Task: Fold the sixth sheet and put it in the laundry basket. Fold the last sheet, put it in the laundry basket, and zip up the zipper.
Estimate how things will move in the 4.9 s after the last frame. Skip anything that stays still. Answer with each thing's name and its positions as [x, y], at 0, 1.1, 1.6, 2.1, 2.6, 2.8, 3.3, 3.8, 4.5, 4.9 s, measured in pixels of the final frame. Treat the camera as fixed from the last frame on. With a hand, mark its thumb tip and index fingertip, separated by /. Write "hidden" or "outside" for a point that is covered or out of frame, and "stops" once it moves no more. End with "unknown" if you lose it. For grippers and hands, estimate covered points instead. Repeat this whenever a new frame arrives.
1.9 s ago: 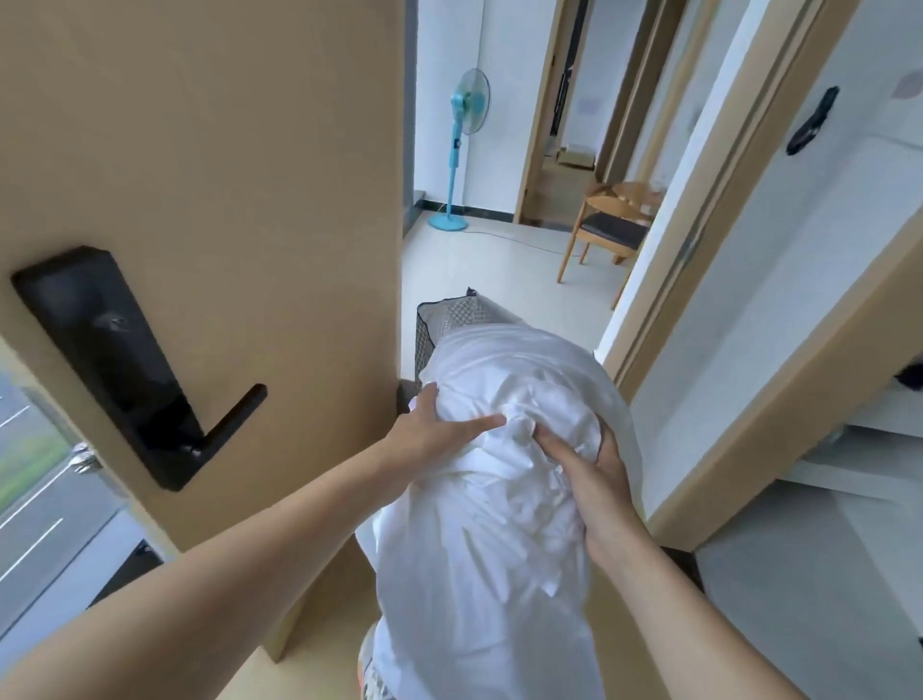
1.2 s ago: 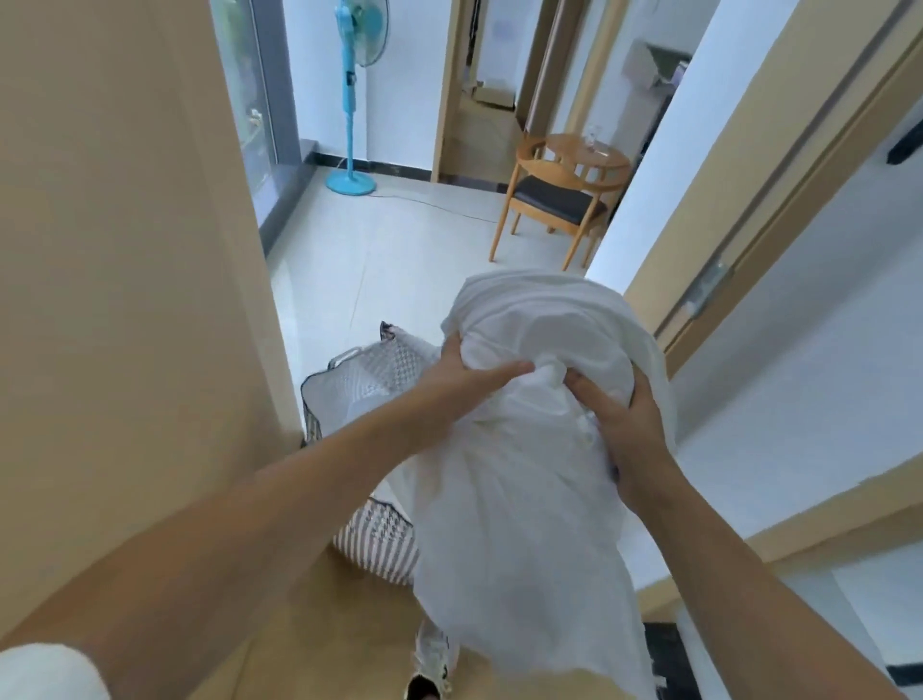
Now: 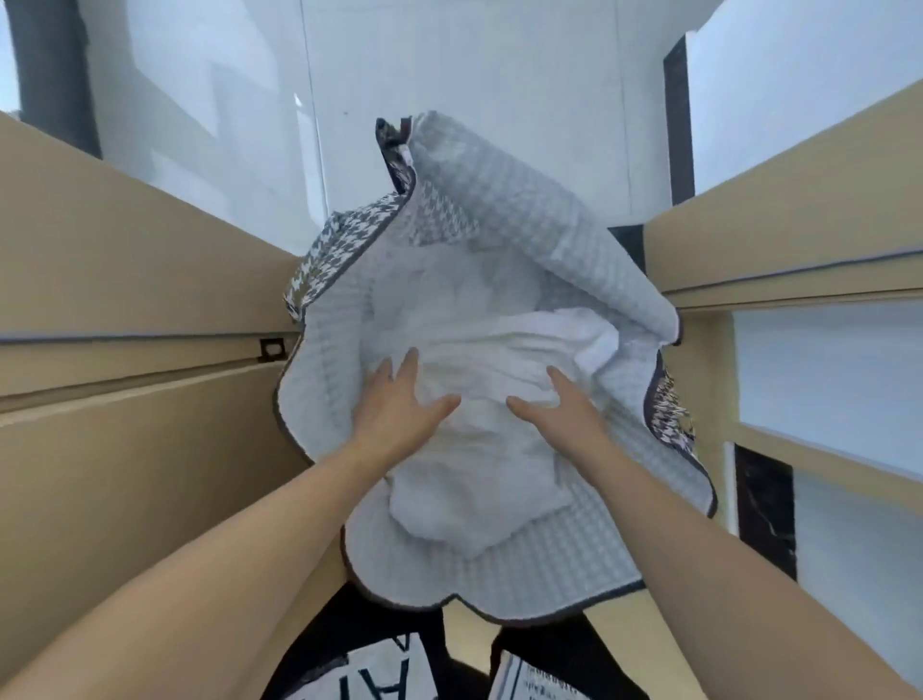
houndstooth laundry bag: [490, 378] [507, 398] [555, 425] [566, 480] outside outside hidden hidden hidden hidden
left hand: [457, 390]/[406, 343] [363, 514]/[267, 493] [333, 615]/[344, 630] [403, 600]/[387, 588] [569, 661]/[552, 555] outside outside outside outside outside
right hand: [505, 393]/[547, 361] [714, 444]/[702, 448] [818, 452]/[784, 442] [755, 486]/[754, 476] outside/[843, 685] outside outside outside outside outside

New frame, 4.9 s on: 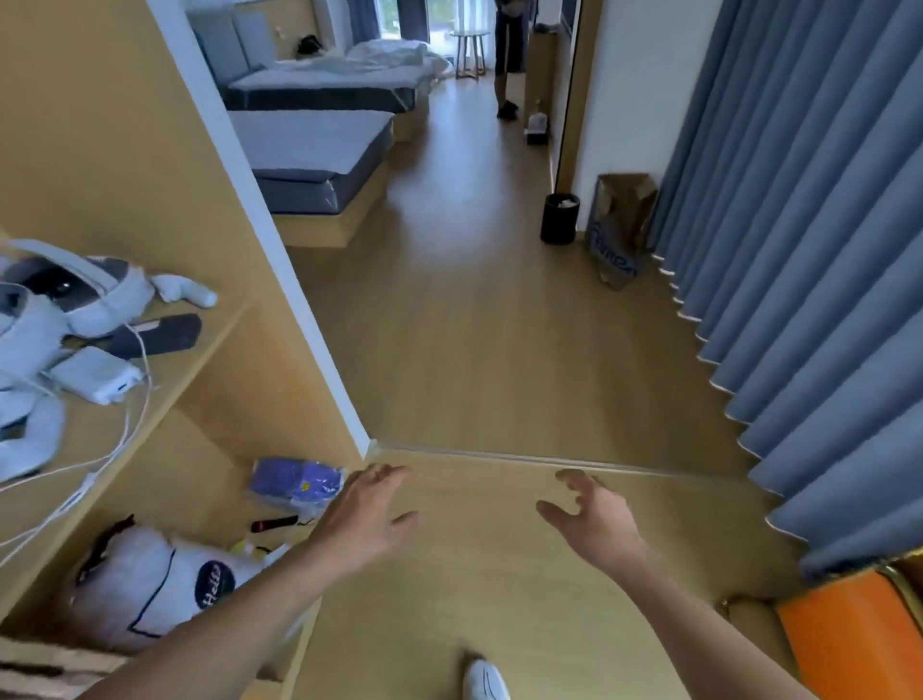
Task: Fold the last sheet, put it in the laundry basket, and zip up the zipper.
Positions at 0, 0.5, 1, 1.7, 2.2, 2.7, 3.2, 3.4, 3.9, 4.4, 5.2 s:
left hand: [426, 514]/[408, 476] [454, 291]/[444, 287] [529, 170]/[522, 174] [478, 144]/[463, 138] [486, 104]/[483, 97] [468, 73]/[467, 72] [459, 56]/[455, 57] [454, 50]/[450, 51] [430, 36]/[424, 37] [425, 32]/[421, 32] [426, 30]/[420, 30]
right hand: [536, 508]/[554, 482] [517, 298]/[525, 292] [576, 213]/[594, 204] [512, 144]/[517, 139] [514, 106]/[517, 99] [498, 77]/[499, 74] [482, 58]/[483, 55] [476, 55]/[477, 53] [446, 40]/[447, 38] [442, 33]/[446, 30] [437, 29]/[439, 29]

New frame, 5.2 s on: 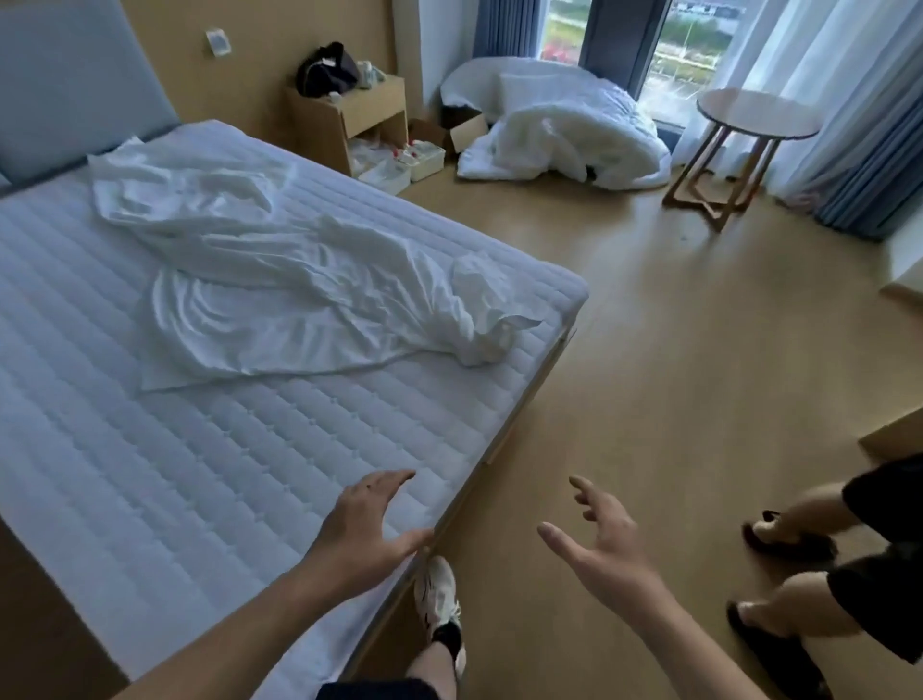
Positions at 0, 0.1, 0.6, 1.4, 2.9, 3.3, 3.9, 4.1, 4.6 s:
white bed sheet: [303, 281] [303, 281] [303, 281] [360, 315] [333, 295] [344, 279] [346, 292] [345, 300] [346, 322]
left hand: [433, 525]/[413, 464] [443, 464]/[423, 417] [433, 308]/[412, 295] [468, 318]/[443, 335] [486, 331]/[410, 287] [500, 256]/[508, 258] [477, 342]/[433, 316] [500, 322]/[470, 281] [471, 314]/[485, 326]
right hand: [541, 527]/[568, 475] [534, 477]/[561, 433] [515, 302]/[532, 281] [498, 326]/[501, 327] [480, 266]/[491, 266] [553, 252]/[540, 245] [549, 277]/[534, 277] [551, 291]/[543, 304] [454, 267]/[438, 268]

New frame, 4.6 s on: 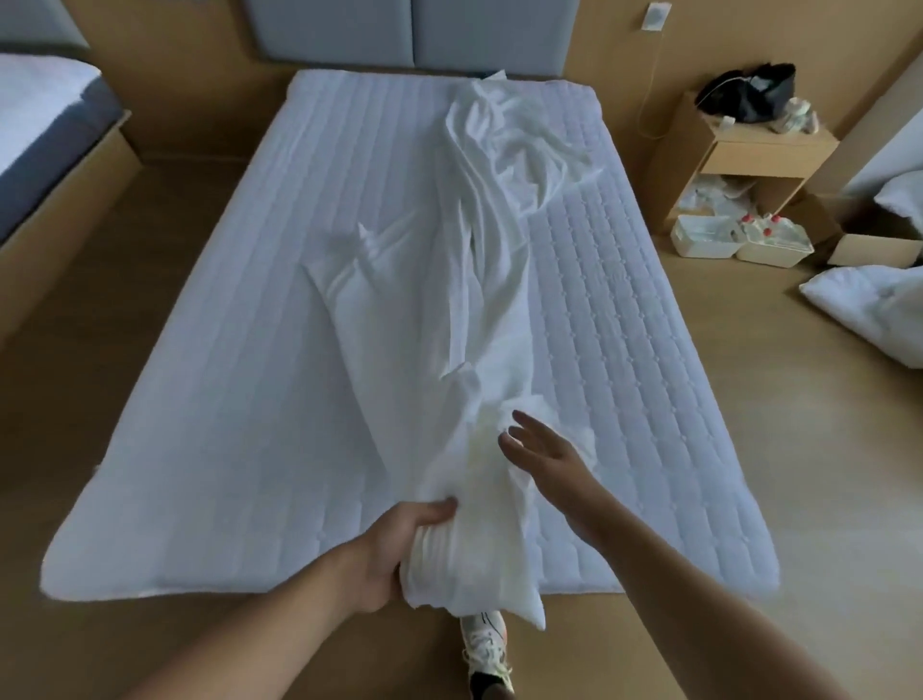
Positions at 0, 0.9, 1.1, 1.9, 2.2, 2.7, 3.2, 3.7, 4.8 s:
white bed sheet: [461, 346] [446, 388] [446, 398] [426, 392] [448, 370] [458, 395] [448, 383] [464, 348] [482, 388]
left hand: [461, 501]/[472, 526] [434, 521]/[405, 488] [464, 574]/[409, 502] [336, 538]/[363, 540] [406, 406]/[393, 385] [410, 578]/[421, 484] [394, 532]/[403, 530] [412, 443]/[404, 404] [390, 537]/[408, 532]
right hand: [497, 433]/[508, 407] [492, 518]/[467, 460] [506, 522]/[474, 476] [475, 557]/[490, 557] [494, 405]/[518, 377] [538, 548]/[486, 483] [503, 507]/[506, 504] [509, 422]/[518, 399] [527, 515]/[520, 510]

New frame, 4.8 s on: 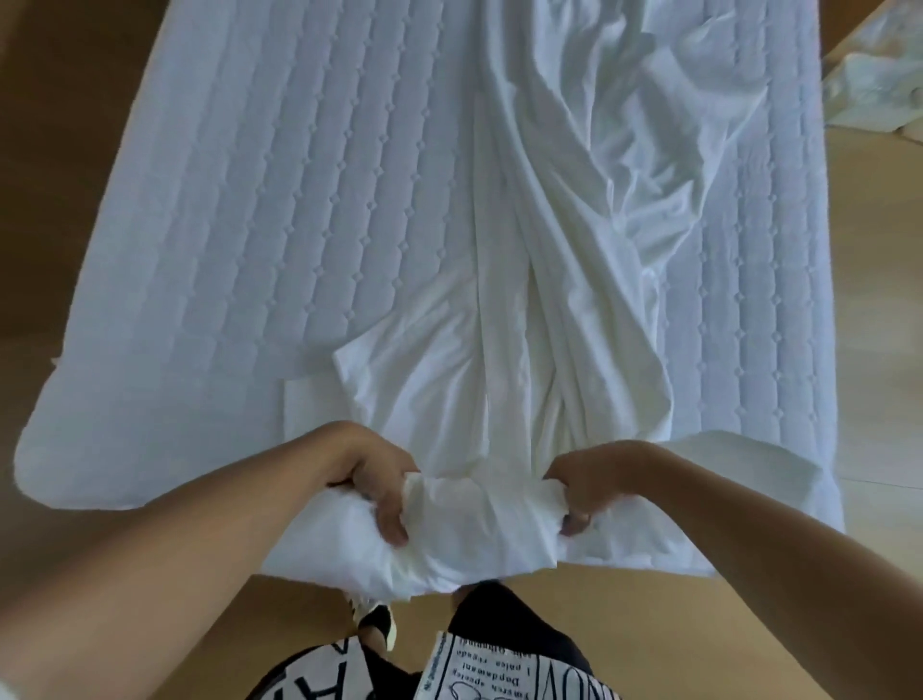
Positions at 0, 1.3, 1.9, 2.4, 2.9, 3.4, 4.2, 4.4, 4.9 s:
white bed sheet: [541, 361] [613, 332] [579, 323] [547, 347] [580, 299] [587, 290] [570, 354] [590, 291] [601, 261]
left hand: [392, 547]/[417, 525] [562, 338]/[578, 364] [547, 397]/[510, 343] [497, 397]/[493, 409] [530, 359]/[502, 349] [540, 331]/[460, 313] [548, 382]/[474, 405] [550, 312]/[522, 306] [592, 267]/[547, 243]
right hand: [574, 533]/[562, 513] [699, 365]/[663, 360] [584, 382]/[635, 366] [556, 400]/[560, 403] [594, 412]/[568, 431] [622, 389]/[632, 392] [594, 498]/[592, 490] [633, 403]/[632, 401] [626, 334]/[691, 305]

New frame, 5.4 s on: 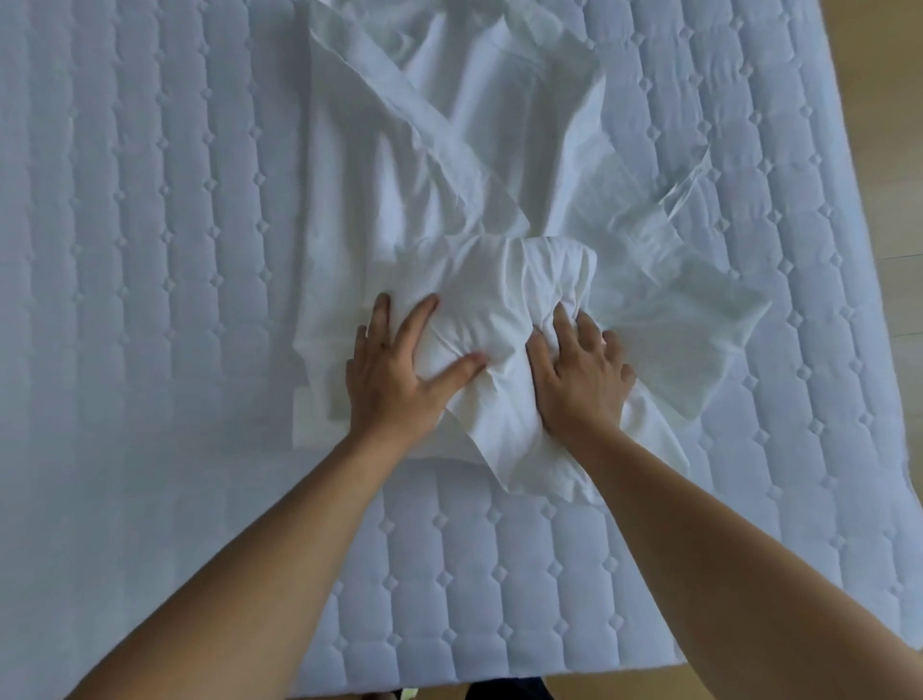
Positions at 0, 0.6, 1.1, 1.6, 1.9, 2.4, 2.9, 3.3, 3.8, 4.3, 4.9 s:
white bed sheet: [490, 296] [506, 297] [476, 528] [407, 370] [428, 304] [414, 314] [404, 528] outside [294, 589] [326, 481] [331, 475]
left hand: [480, 358]/[429, 300] [433, 322]/[369, 313] [423, 540]/[410, 570] [258, 356]/[270, 374] [422, 335]/[314, 272] [341, 330]/[317, 319] [320, 496]/[351, 510] [199, 660]/[253, 687] [202, 616]/[204, 541] [250, 454]/[138, 470] [364, 483]/[251, 423]
right hand: [535, 334]/[554, 310] [582, 376]/[620, 361] [583, 593]/[576, 618] [554, 281]/[503, 348] [467, 269]/[522, 232] [506, 306]/[518, 312] [486, 527]/[494, 535] outside [330, 530]/[424, 482] [361, 409]/[422, 370] [324, 351]/[392, 307]

